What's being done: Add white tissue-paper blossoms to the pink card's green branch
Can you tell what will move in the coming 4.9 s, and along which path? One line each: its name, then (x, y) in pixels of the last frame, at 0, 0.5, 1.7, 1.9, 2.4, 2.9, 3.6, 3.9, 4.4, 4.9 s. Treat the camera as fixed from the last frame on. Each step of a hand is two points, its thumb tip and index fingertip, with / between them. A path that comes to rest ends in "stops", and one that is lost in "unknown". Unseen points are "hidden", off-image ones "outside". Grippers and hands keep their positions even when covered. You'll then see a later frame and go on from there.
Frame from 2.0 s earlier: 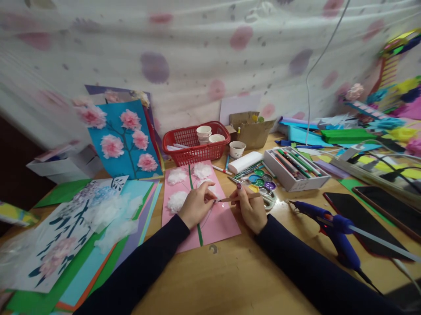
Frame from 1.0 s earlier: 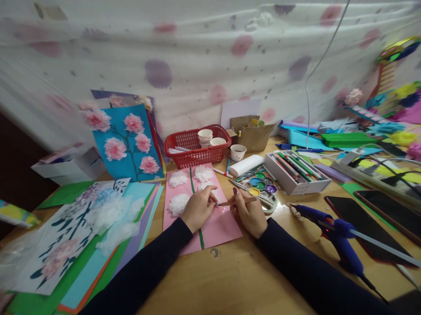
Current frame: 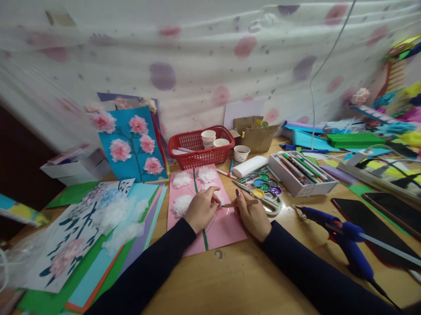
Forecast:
flat wooden stick: (239, 204) (249, 203) (246, 200) (246, 199) (245, 198) (246, 200) (249, 200) (249, 202) (245, 206) (249, 202)
white tissue-paper piece: hidden hidden hidden hidden (140, 201) (143, 204) (207, 211) (223, 214) stops
left hand: (215, 204)/(221, 191) (213, 203)/(220, 190) (142, 198)/(142, 197) (142, 199)/(140, 201) (137, 198)/(141, 191) (144, 196)/(145, 197) (201, 207)/(201, 200) (219, 213)/(221, 203) (223, 216)/(224, 204) (227, 212)/(224, 204)
right hand: (237, 192)/(235, 206) (252, 188)/(244, 204) (247, 186)/(242, 198) (247, 185)/(242, 198) (246, 184)/(242, 198) (245, 185)/(240, 198) (250, 185)/(244, 199) (249, 187)/(243, 202) (249, 188)/(244, 206) (250, 186)/(245, 202)

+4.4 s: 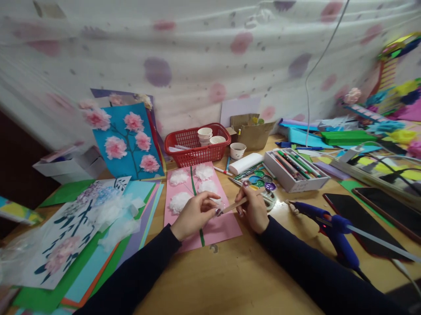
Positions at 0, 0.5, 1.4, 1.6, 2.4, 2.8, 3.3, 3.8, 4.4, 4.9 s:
flat wooden stick: (240, 202) (244, 198) (246, 200) (247, 200) (245, 192) stops
white tissue-paper piece: (219, 211) (221, 210) (220, 214) (220, 215) (212, 198) stops
left hand: (219, 212)/(220, 201) (222, 208)/(220, 200) (224, 214)/(222, 201) (226, 214)/(223, 202) (214, 200)/(206, 182) (225, 200)/(222, 178) (222, 200)/(222, 177) (220, 203)/(218, 181) (214, 220)/(204, 193) (226, 200)/(226, 199)
right hand: (244, 185)/(239, 202) (246, 182)/(240, 198) (247, 184)/(243, 199) (247, 184)/(243, 200) (246, 178)/(239, 193) stops

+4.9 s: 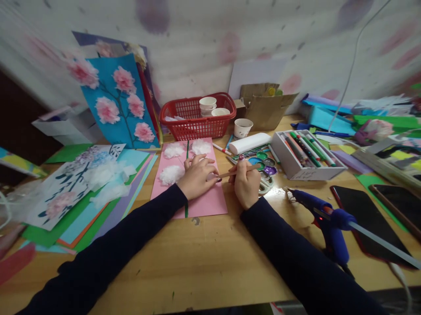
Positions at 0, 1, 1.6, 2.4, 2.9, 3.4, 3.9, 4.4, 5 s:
left hand: (218, 177)/(218, 176) (213, 176)/(215, 179) (202, 200)/(197, 172) stops
right hand: (242, 157)/(232, 172) (240, 159)/(230, 172) (235, 159)/(228, 173) (235, 161)/(229, 174) (236, 159)/(229, 173) (232, 161)/(227, 174) (240, 158)/(232, 172) (244, 157)/(234, 172) (236, 158)/(230, 173)

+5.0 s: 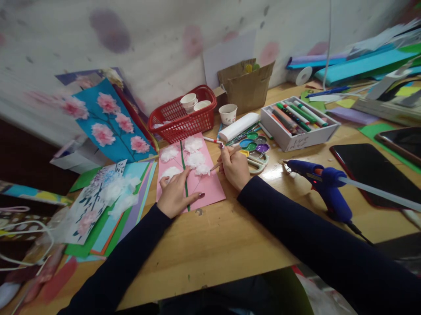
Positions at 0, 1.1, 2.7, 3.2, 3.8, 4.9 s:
flat wooden stick: (225, 158) (211, 142) (193, 227) (204, 183) (206, 169) (214, 164)
white tissue-paper piece: hidden hidden (132, 187) (129, 189) (179, 185) (184, 190)
left hand: (202, 193)/(192, 169) (202, 191)/(193, 169) (127, 181)/(131, 178) (132, 179)/(132, 183) (179, 185)/(180, 182) (184, 188)/(190, 180)
right hand: (222, 146)/(220, 161) (200, 146)/(202, 154) (168, 203)/(139, 186) (197, 175)/(181, 173) (203, 151)/(197, 176) (211, 147)/(207, 171)

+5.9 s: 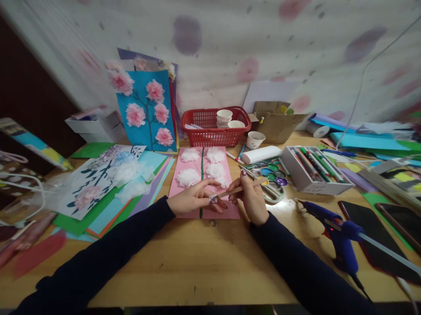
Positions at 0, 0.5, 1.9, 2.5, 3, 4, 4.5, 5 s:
flat wooden stick: (240, 189) (247, 181) (254, 184) (247, 181) (249, 182) (244, 183) (255, 182) (263, 179)
white tissue-paper piece: (214, 199) (212, 184) (224, 184) stops
left hand: (220, 203)/(221, 188) (212, 186)/(209, 173) (222, 185)/(229, 165) (223, 189)/(225, 167) (216, 205)/(212, 173) (216, 208)/(212, 174) (216, 209)/(213, 175) (153, 163)/(149, 179)
right hand: (246, 170)/(231, 191) (246, 169)/(237, 184) (254, 171)/(241, 184) (241, 171)/(235, 183) (248, 170)/(239, 184) (240, 172)/(236, 185) (257, 169)/(245, 182) (270, 166)/(251, 177)

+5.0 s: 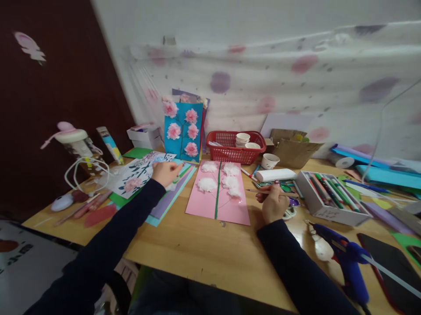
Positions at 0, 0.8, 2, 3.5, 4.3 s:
flat wooden stick: (271, 192) (267, 193) (258, 200) hidden hidden
white tissue-paper piece: hidden (189, 174) (226, 200) (210, 169) (229, 198)
left hand: (183, 166)/(178, 177) (187, 173)/(185, 172) (226, 198)/(226, 188) (207, 169)/(206, 162) (228, 198)/(227, 189)
right hand: (277, 182)/(261, 190) (270, 181)/(257, 190) (258, 184)/(256, 201) unknown

